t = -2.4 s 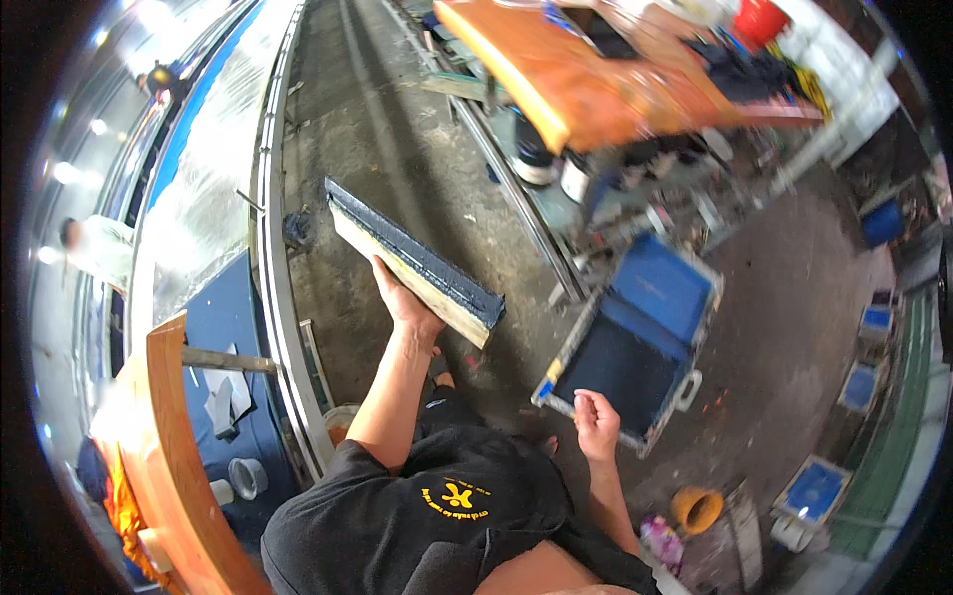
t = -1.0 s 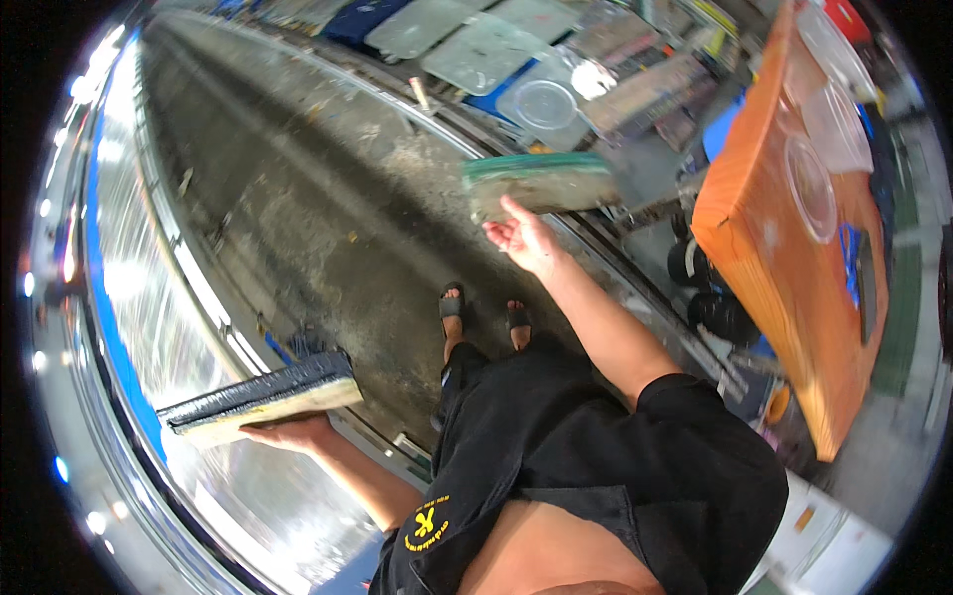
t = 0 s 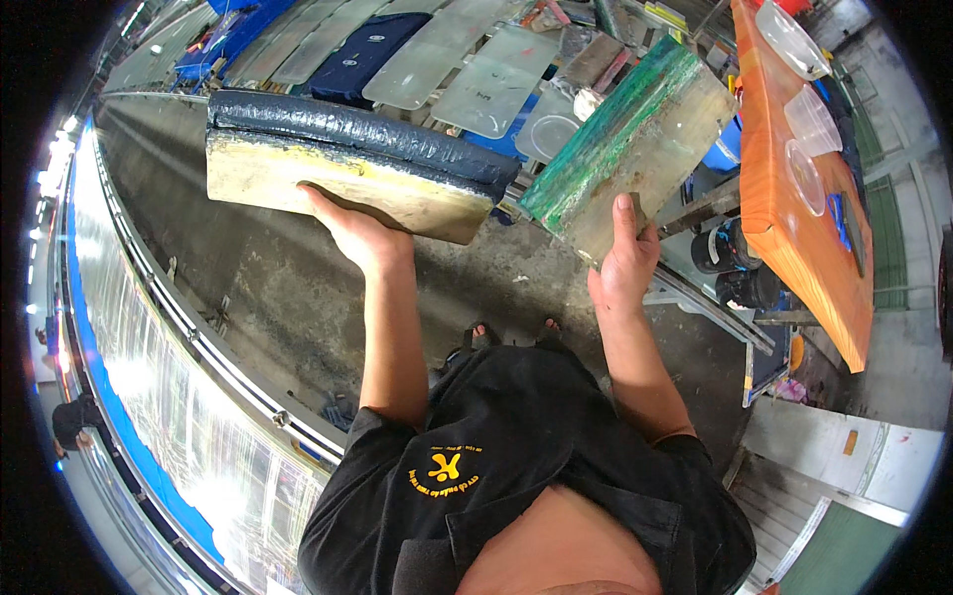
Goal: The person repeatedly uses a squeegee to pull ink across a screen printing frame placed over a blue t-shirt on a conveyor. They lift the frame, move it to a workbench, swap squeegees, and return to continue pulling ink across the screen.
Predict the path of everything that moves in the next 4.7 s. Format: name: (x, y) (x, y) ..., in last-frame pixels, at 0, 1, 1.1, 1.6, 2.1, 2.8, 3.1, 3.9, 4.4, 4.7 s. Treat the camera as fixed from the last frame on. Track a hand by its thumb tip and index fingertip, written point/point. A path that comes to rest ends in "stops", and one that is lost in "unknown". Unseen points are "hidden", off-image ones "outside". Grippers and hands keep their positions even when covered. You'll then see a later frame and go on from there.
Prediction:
pale wooden squeegee with dark ink-coated blade: (357, 167) (358, 147) (365, 141) (408, 142) (404, 168) (290, 166) (312, 166) (302, 143) (301, 145) (301, 133)
wooden squeegee with green blade: (631, 152) (613, 144) (608, 143) (563, 134) (539, 101) (541, 20) (482, 73) (509, 73) (500, 71) (472, 90)
left hand: (300, 192)/(312, 167) (364, 203)/(388, 171) (385, 197)/(397, 170) (428, 204)/(416, 181) (412, 215)/(389, 208) (245, 159)/(270, 181) (266, 141)/(292, 159) (263, 141)/(275, 167) (268, 127)/(285, 162) (264, 102)/(288, 136)
right hand: (628, 198)/(629, 184) (613, 178)/(609, 174) (609, 173)/(603, 170) (577, 159)/(561, 156) (557, 118)/(535, 114) (592, 95)/(576, 77) (561, 141)/(546, 120) (570, 134)/(577, 124) (550, 135)/(569, 124) (528, 147)/(551, 130)

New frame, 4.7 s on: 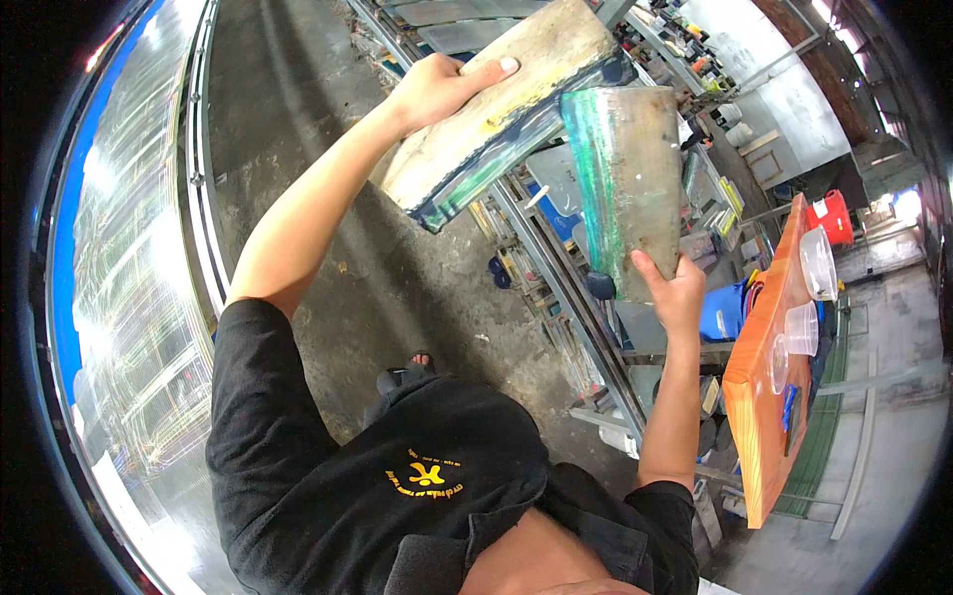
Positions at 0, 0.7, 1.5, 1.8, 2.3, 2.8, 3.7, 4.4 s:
pale wooden squeegee with dark ink-coated blade: (499, 115) (456, 44) (381, 44) (307, 109) (382, 101) (720, 136) (742, 536) (705, 507)
wooden squeegee with green blade: (625, 189) (588, 212) (589, 197) (592, 208) (753, 293) (741, 583) outside (711, 582)
left hand: (513, 71)/(473, 103) outside (316, 68)/(364, 42) (341, 66)/(342, 88) (324, 89)/(363, 52) (786, 162)/(794, 119) (755, 537)/(754, 530) (699, 506)/(695, 508)
right hand: (636, 253)/(649, 249) (604, 273)/(614, 264) (599, 245)/(575, 240) (606, 259)/(583, 251) (730, 342)/(725, 319) outside/(743, 578) outside (703, 592)/(696, 591)

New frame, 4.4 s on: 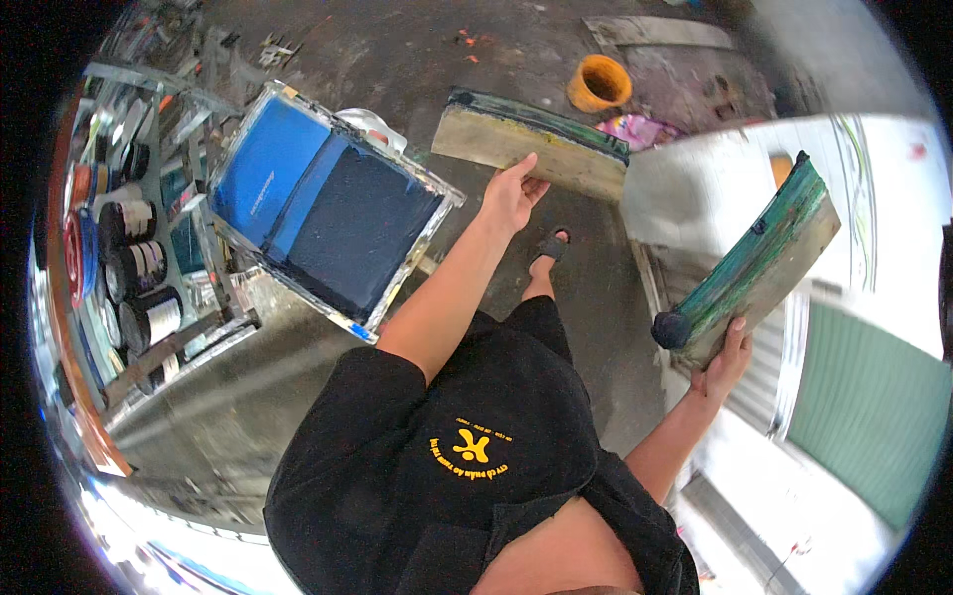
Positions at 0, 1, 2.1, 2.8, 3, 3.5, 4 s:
pale wooden squeegee with dark ink-coated blade: (533, 146) (393, 121) (324, 131) hidden hidden hidden hidden
wooden squeegee with green blade: (752, 265) outside outside (391, 88) (476, 211) (689, 335) (717, 312)
screen printing frame with blue mesh: (328, 208) (328, 208) (328, 208) (328, 208) (328, 208) (324, 216) (383, 239)
left hand: (527, 153)/(532, 158) (397, 138)/(406, 140) (380, 117)/(388, 109) (461, 122)/(444, 126) (569, 260)/(540, 268) (724, 315)/(704, 324) (734, 294)/(725, 303)
right hand: (741, 318)/(734, 304) outside outside (467, 93)/(437, 111) (454, 118)/(438, 129) (368, 162)/(371, 159) (408, 193)/(414, 200)

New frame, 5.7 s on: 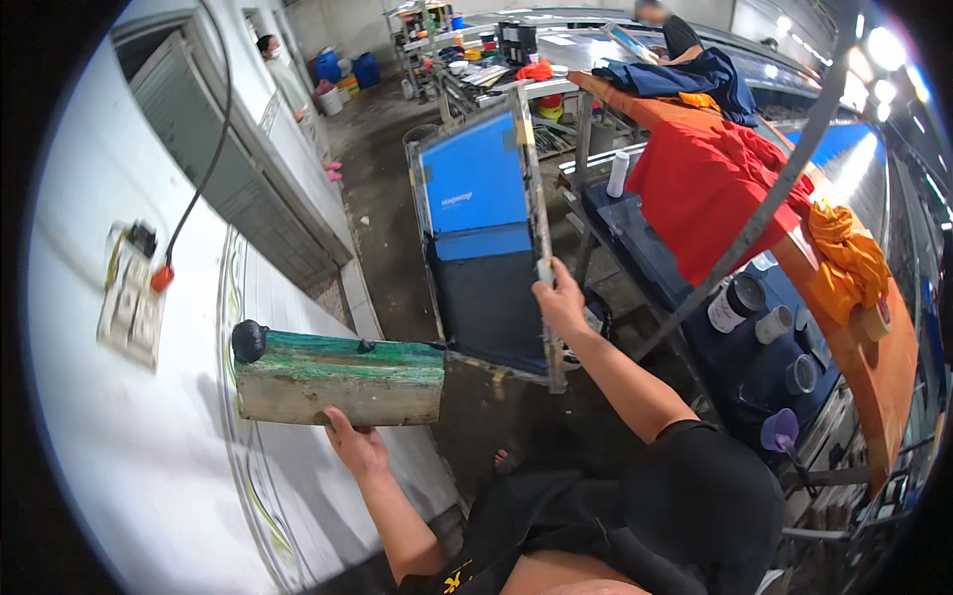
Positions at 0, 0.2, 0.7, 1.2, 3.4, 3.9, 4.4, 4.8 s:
wooden squeegee with green blade: (341, 378) (334, 374) (351, 325) (480, 190) (845, 235) (839, 266) (837, 268) (848, 247)
screen printing frame with blue mesh: (484, 238) (502, 237) (624, 200) (827, 283) hidden (847, 239) (835, 238) (836, 251)
left hand: (324, 410)/(324, 394) (291, 395)/(309, 362) (322, 334)/(339, 309) (452, 173)/(479, 172) (855, 226)/(851, 239) (838, 263)/(843, 275) (837, 266)/(841, 276) (865, 254)/(859, 259)
right hand: (538, 286)/(547, 264) (567, 313)/(581, 285) (693, 343)/(694, 329) (834, 379)/(871, 379) unknown

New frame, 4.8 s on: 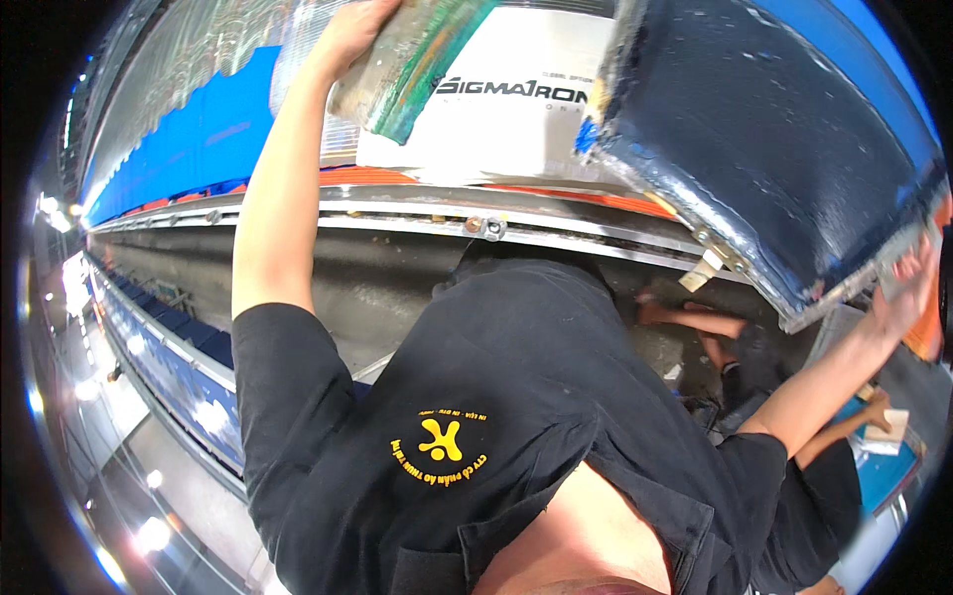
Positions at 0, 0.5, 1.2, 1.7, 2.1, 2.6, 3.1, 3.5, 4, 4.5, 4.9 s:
wooden squeegee with green blade: (412, 59) (382, 87) (344, 85) outside (470, 19) (419, 11) outside (408, 37) (469, 127) (481, 204) (461, 74)
screen printing frame with blue mesh: (774, 126) (547, 62) (518, 60) (513, 57) (514, 63) (519, 57) (523, 55) (529, 57) (517, 51) (511, 61) (517, 64)
left hand: outside/(400, 12) (342, 53)/(388, 60) (304, 58)/(342, 60) outside outside outside outside (423, 30)/(390, 33) (474, 135)/(451, 131) (483, 232)/(499, 198) (465, 81)/(466, 58)
right hand: (928, 244)/(919, 216) (702, 71)/(685, 72) (646, 74)/(651, 98) (651, 61)/(653, 62) (653, 65)/(655, 64) (643, 62)/(652, 58) (641, 63)/(651, 58) (635, 58)/(647, 53) (633, 56)/(644, 52) (647, 58)/(653, 56) (657, 64)/(664, 61)

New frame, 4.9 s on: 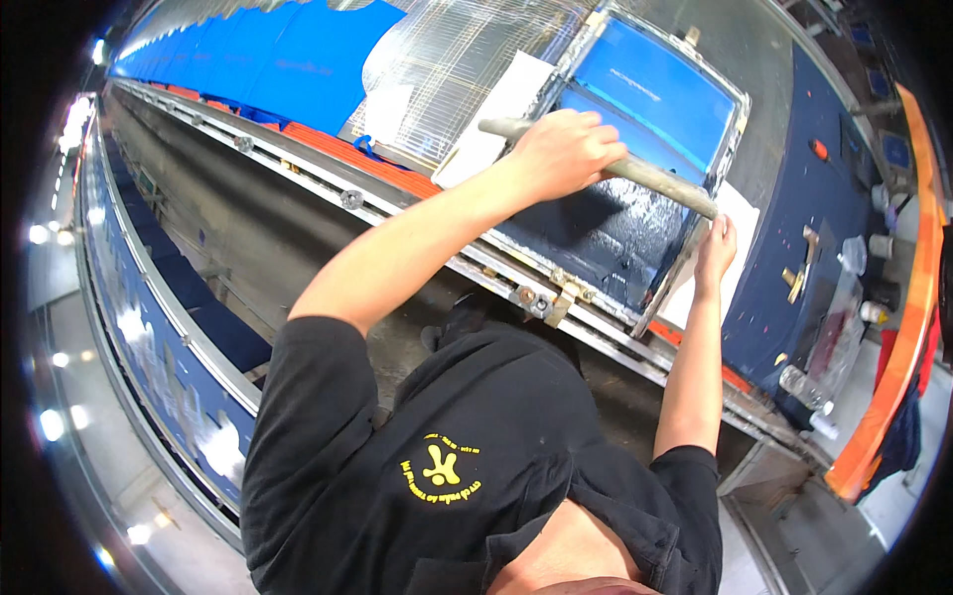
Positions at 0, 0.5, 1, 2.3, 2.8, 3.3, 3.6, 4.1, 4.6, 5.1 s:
wooden squeegee with green blade: (600, 168) (625, 104) (621, 151) (645, 146) (618, 190) (583, 248) (618, 196) (640, 156) (583, 248) (578, 268)
left hand: (598, 175)/(614, 159) (641, 107)/(639, 106) (631, 158)/(632, 142) (604, 128)/(586, 100) (570, 175)/(556, 145) (526, 229)/(526, 204) (568, 176)/(551, 148) (597, 143)/(569, 115) (524, 230)/(529, 203) (511, 250)/(509, 223)
right hand: (719, 216)/(722, 213) (730, 229)/(731, 229) (720, 217)/(726, 219) (679, 178)/(694, 175) (656, 224)/(670, 220) (630, 290)/(639, 276) (662, 234)/(678, 230) (672, 189)/(687, 190) (628, 294)/(639, 274) (631, 310)/(642, 293)

